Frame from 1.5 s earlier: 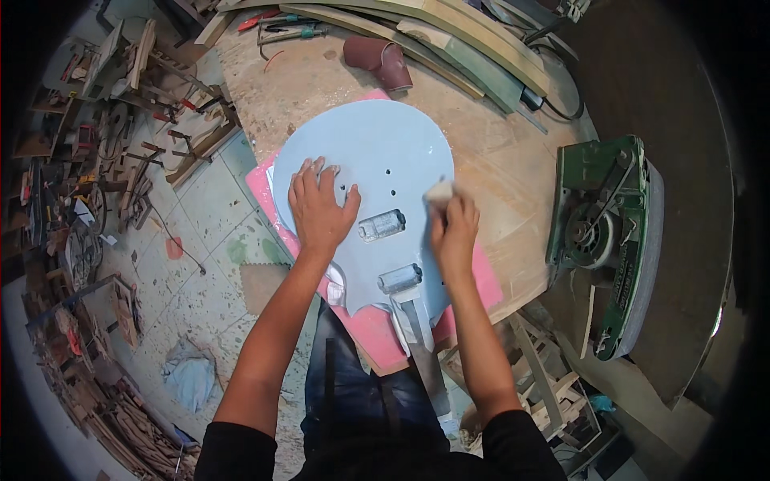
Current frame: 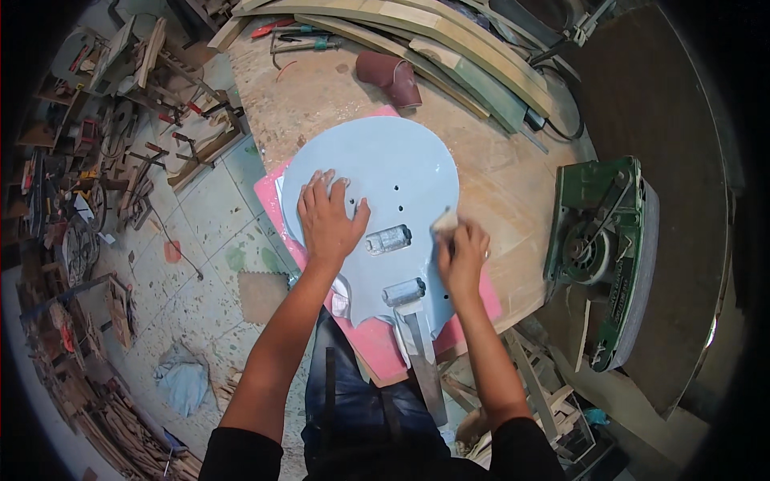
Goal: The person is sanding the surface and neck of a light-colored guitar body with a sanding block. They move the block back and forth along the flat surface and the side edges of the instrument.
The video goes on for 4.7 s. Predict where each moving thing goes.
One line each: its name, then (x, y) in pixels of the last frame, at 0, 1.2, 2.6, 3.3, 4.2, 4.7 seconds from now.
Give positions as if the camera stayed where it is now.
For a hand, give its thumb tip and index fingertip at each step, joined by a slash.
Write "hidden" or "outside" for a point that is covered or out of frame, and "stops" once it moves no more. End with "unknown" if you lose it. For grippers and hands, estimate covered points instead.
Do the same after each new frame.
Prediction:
wooden sanding block with sandpaper: (445, 222) (439, 238) (449, 196) (435, 264) (437, 247) (435, 232)
right hand: (437, 244)/(447, 232) (436, 254)/(442, 245) (442, 226)/(448, 216) (431, 278)/(436, 268) (434, 263)/(439, 255) (430, 254)/(436, 245)

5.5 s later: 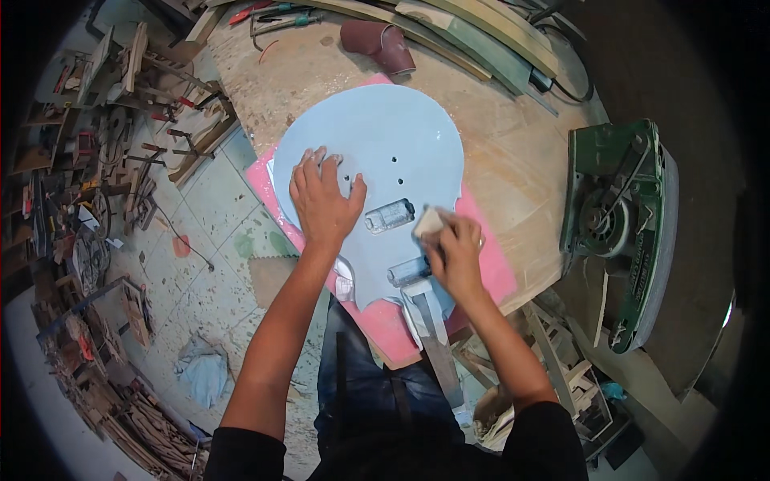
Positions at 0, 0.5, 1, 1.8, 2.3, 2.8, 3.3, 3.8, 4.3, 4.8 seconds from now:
wooden sanding block with sandpaper: (428, 225) (432, 192) (449, 153) (427, 181) (433, 147) (438, 114) (438, 106) (431, 128) (420, 183) (424, 194)
right hand: (429, 232)/(433, 222) (431, 215)/(435, 204) (440, 182)/(448, 172) (423, 201)/(430, 183) (428, 163)/(437, 149) (428, 136)/(439, 122) (428, 127)/(438, 114) (423, 145)/(433, 133) (420, 188)/(431, 173) (421, 202)/(431, 184)

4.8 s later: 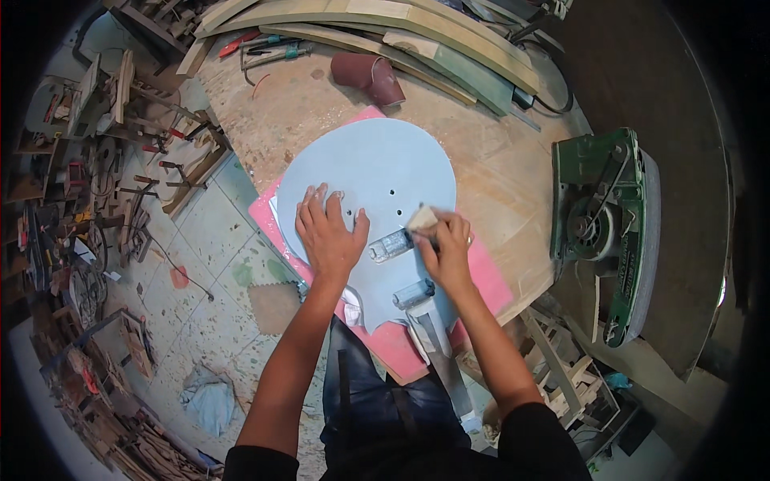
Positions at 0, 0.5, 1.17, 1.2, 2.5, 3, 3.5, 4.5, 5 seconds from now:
wooden sanding block with sandpaper: (422, 221) (423, 255) (422, 256) (422, 266) (426, 265) (460, 301) (498, 351) (497, 348) (484, 345)
left hand: (359, 213)/(338, 195) (358, 211)/(337, 192) (356, 211)/(336, 192) (356, 211)/(336, 192) (356, 209)/(336, 191) (368, 207)/(344, 177) (476, 283)/(478, 247) (356, 316)/(344, 279) (361, 322)/(345, 286)
right hand: (419, 229)/(428, 211) (422, 271)/(425, 260) (422, 275)/(425, 269) (422, 278)/(425, 271) (424, 277)/(428, 265) (456, 319)/(460, 305) (487, 359)/(493, 357) (489, 356)/(494, 354) (496, 342)/(490, 338)

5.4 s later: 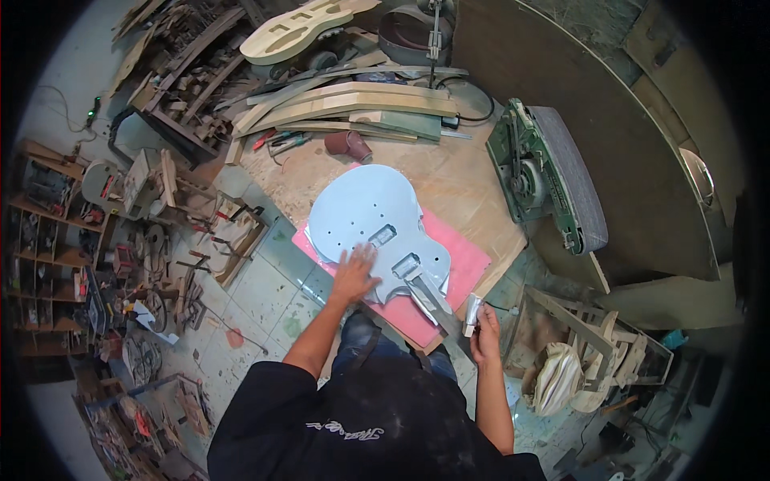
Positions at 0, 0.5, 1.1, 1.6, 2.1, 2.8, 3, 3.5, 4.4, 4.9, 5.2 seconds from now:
wooden sanding block with sandpaper: (472, 313) (442, 326) (419, 321) (358, 302) (376, 302) (418, 308) (420, 300) (419, 260) (421, 216) (420, 191) (422, 212)
left hand: (378, 278)/(369, 247) (383, 277)/(379, 244) (312, 210)/(305, 200) (354, 293)/(363, 276) (363, 287)/(367, 280) (401, 304)/(401, 295) (401, 302)/(399, 289) (355, 202)/(340, 186) stops
right hand: (479, 306)/(476, 306) (455, 325)/(454, 320) (433, 321)/(429, 314) (376, 290)/(361, 282) (393, 292)/(380, 283) (428, 292)/(418, 297) (424, 282)/(413, 287) (422, 274)/(413, 260) (419, 226)/(412, 214) (418, 211)/(412, 199) (419, 223)/(413, 212)

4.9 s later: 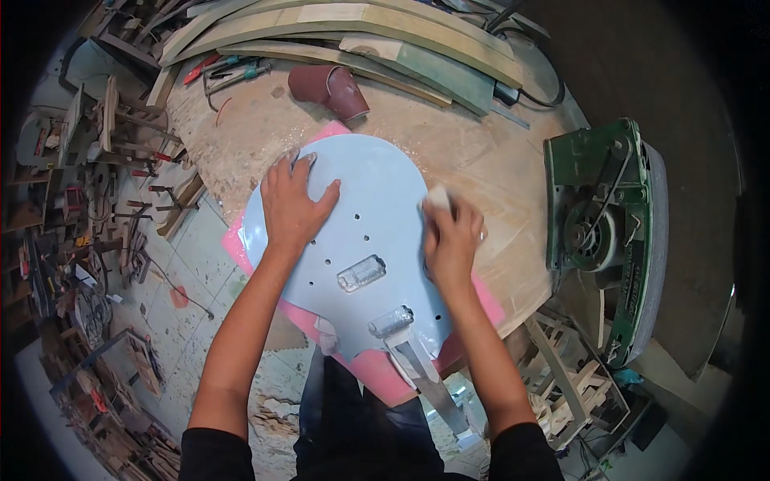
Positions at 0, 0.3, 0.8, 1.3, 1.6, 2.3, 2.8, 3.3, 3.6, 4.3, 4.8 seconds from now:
wooden sanding block with sandpaper: (438, 200) (433, 234) (437, 190) (432, 172) (434, 186) (427, 234) (436, 291) (430, 277) (439, 305) (438, 278) (435, 277)
right hand: (427, 230)/(422, 211) (423, 250)/(419, 233) (425, 219)/(423, 201) (422, 202)/(422, 186) (420, 209)/(422, 193) (415, 243)/(416, 230) (430, 304)/(423, 292) (429, 301)/(422, 288) (434, 319)/(429, 308) (435, 307)/(433, 296) (432, 303)/(430, 293)

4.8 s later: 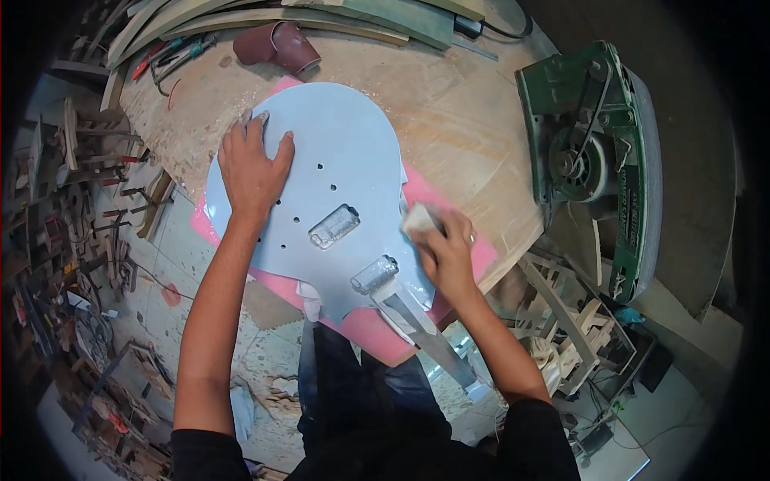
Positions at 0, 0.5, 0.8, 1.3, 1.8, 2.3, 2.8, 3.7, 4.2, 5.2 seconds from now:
wooden sanding block with sandpaper: (419, 222) (429, 294) (411, 267) (385, 227) (385, 256) (407, 220) (370, 263) (368, 252) (370, 241) (390, 223)
right hand: (419, 251)/(415, 239) (422, 306)/(420, 299) (409, 292)/(404, 282) (393, 255)/(388, 246) (392, 272)/(384, 263) (407, 253)/(396, 241) (387, 280)/(372, 275) (385, 271)/(372, 263) (382, 272)/(369, 266) (395, 258)/(383, 250)

